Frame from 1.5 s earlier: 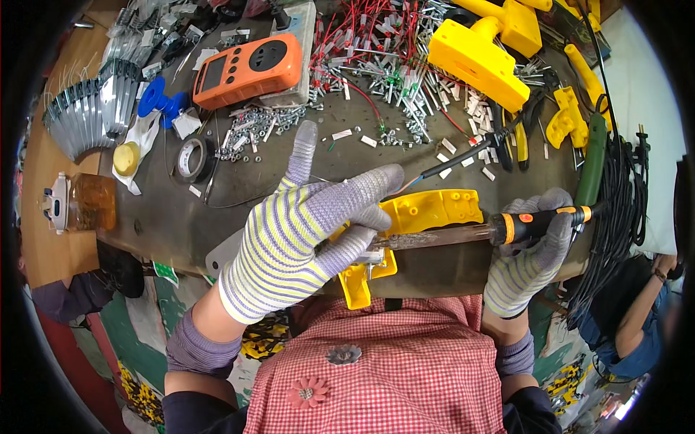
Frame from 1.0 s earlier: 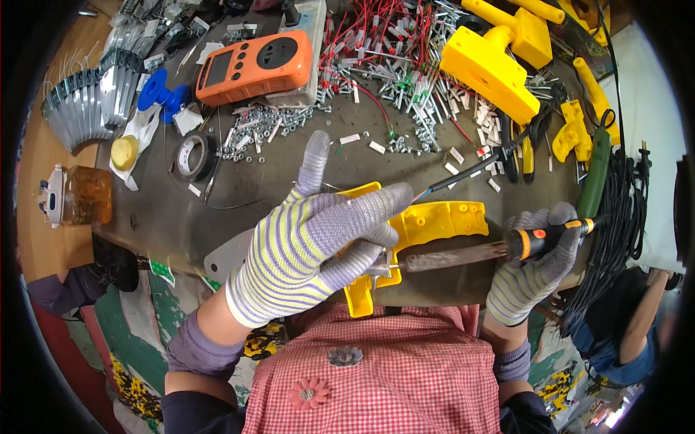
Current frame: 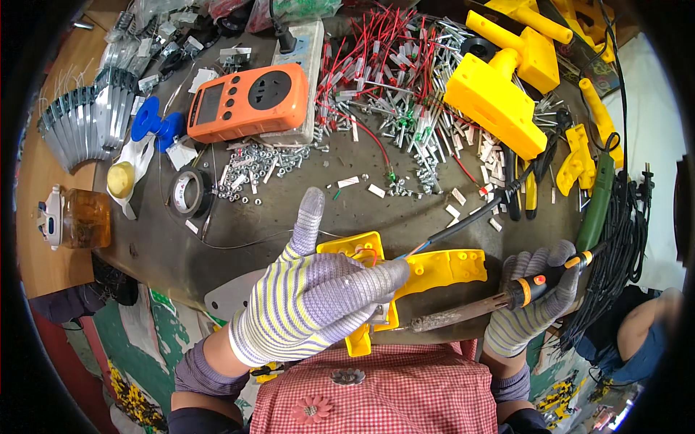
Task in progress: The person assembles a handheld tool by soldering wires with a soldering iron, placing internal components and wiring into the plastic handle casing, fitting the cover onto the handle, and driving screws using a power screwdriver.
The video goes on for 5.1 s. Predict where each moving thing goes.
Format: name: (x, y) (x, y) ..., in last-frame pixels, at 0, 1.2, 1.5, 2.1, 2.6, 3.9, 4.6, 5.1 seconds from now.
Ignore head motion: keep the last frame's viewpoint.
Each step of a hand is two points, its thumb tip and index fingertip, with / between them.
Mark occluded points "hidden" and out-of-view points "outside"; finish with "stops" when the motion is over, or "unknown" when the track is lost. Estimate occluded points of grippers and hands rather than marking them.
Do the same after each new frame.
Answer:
black and orange soldering iron: (518, 293) (545, 281) (527, 70) outside stops
left hand: (371, 297)/(394, 273) (373, 297)/(406, 265) (372, 300)/(395, 270) (375, 297)/(401, 264) (378, 301)/(410, 264) (340, 283)/(344, 244) (339, 272)/(352, 230) (375, 346)/(353, 306)
right hand: (579, 263)/(554, 259) (607, 253)/(583, 245) (551, 127)/(565, 86) (487, 73)/(479, 44) (474, 125)/(476, 113) (436, 291)/(431, 264) (414, 340)/(414, 318) (422, 268)/(402, 258)

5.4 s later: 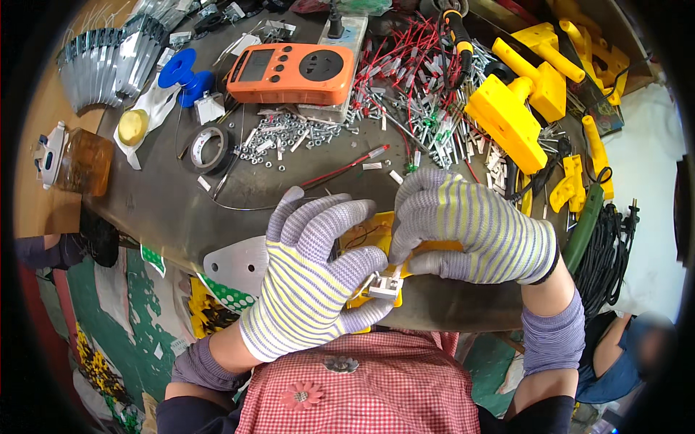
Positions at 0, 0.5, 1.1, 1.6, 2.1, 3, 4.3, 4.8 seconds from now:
yellow tool casing with metal plate: (380, 255) (370, 256) (370, 257) (367, 256) (362, 257) (391, 257) (397, 260) (391, 261)
left hand: (385, 306)/(372, 263) (383, 300)/(374, 258) (384, 299)/(381, 232) (344, 266)/(352, 181) (341, 255)/(347, 178) (367, 272)/(367, 258) (369, 282)/(363, 275) (367, 286)/(374, 274)
right hand: (411, 270)/(405, 249) (400, 276)/(396, 268) (397, 284)/(394, 273) (375, 254)/(363, 232) (393, 272)/(384, 250) (383, 303)/(383, 289) (387, 310)/(380, 293) (386, 306)/(379, 297)

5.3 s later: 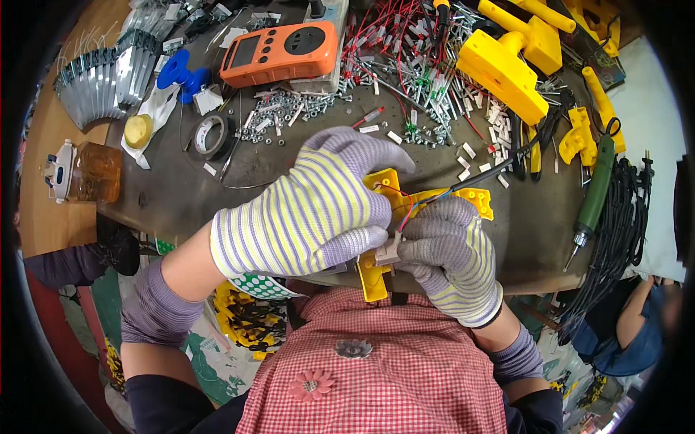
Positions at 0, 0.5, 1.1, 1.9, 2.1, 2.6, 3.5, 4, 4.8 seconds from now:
yellow tool casing with metal plate: (395, 217) (394, 219) (388, 224) (386, 221) (390, 219) (386, 220) (385, 222) (393, 256) (397, 258)
white wired thermostat switch: (389, 251) (388, 250) (394, 246) (391, 260) (402, 241) (388, 247) (387, 234) (397, 267) (399, 264)
left hand: (373, 244)/(367, 229) (369, 250)/(371, 217) (359, 260)/(346, 214) (361, 275)/(357, 223) (364, 274)/(362, 229) (366, 273)/(362, 226) (357, 258)/(347, 216) (341, 313)/(335, 223) (349, 313)/(338, 225)
right hand: (395, 269)/(389, 250) (391, 269)/(398, 249) (406, 271)/(424, 240) (401, 280)/(409, 250) (388, 268)/(406, 250) (398, 272)/(390, 250) (394, 258)/(392, 233) (404, 289)/(407, 267) (404, 291)/(405, 268)

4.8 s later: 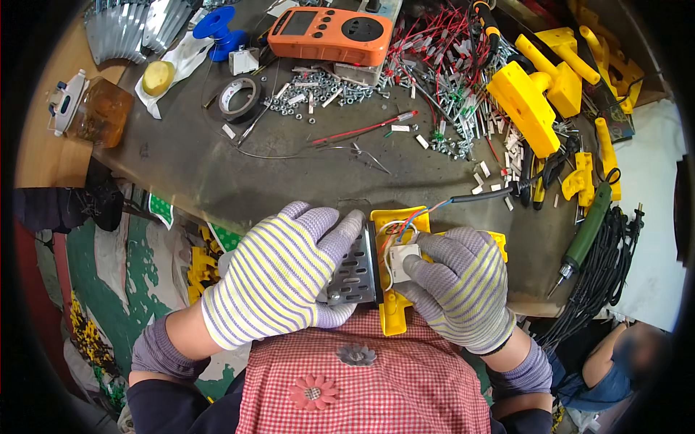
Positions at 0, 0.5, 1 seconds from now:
left hand: (344, 304)/(353, 214) (337, 311)/(348, 217) (378, 306)/(412, 278)
right hand: (405, 290)/(412, 267) (418, 291)/(409, 265) (409, 308)/(411, 288)

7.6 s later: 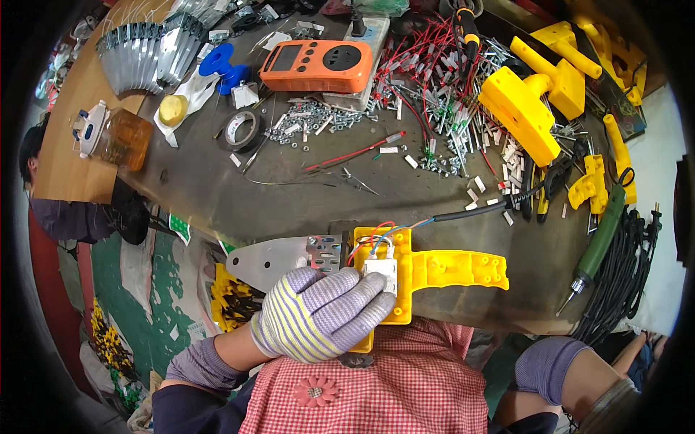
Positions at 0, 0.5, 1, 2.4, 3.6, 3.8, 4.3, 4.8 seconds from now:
yellow tool casing with metal plate: (391, 273) (391, 273) (387, 270) (416, 261) (425, 262) stops
green power screwdriver: (601, 239) (601, 239) (601, 239) (599, 189) (533, 357) (533, 356) (524, 367) (493, 366)
left hand: (357, 316)/(384, 297) (357, 316)/(384, 298) (352, 316)/(383, 291) (411, 246)/(407, 212) (431, 241)/(410, 215) (427, 242)/(410, 213) (427, 243)/(409, 210) (428, 238)/(408, 206)

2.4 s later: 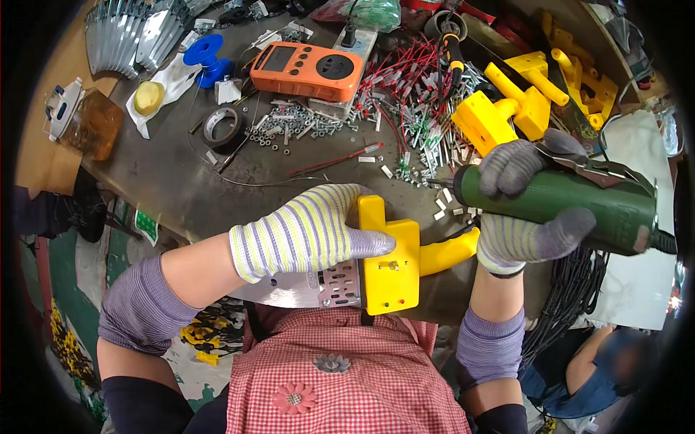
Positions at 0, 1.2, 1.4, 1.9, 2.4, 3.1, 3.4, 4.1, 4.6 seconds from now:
yellow tool casing with metal plate: (389, 264) (398, 265) (396, 264) (397, 265) (400, 263) stops
green power screwdriver: (559, 203) (506, 343) (506, 344) (500, 352) (474, 353) (489, 354) (493, 351) (464, 369) (465, 373)
left hand: (386, 249)/(379, 218) (406, 245)/(382, 221) (402, 246)/(382, 219) (402, 247)/(381, 217) (403, 243)/(380, 213) (402, 246)/(380, 212) (405, 246)/(384, 212) stops
right hand: (599, 228)/(547, 119) (605, 329)/(526, 358) (603, 349)/(523, 371) (566, 386)/(507, 383) (534, 429)/(445, 401) (556, 412)/(481, 406) (574, 373)/(489, 375) outside outside

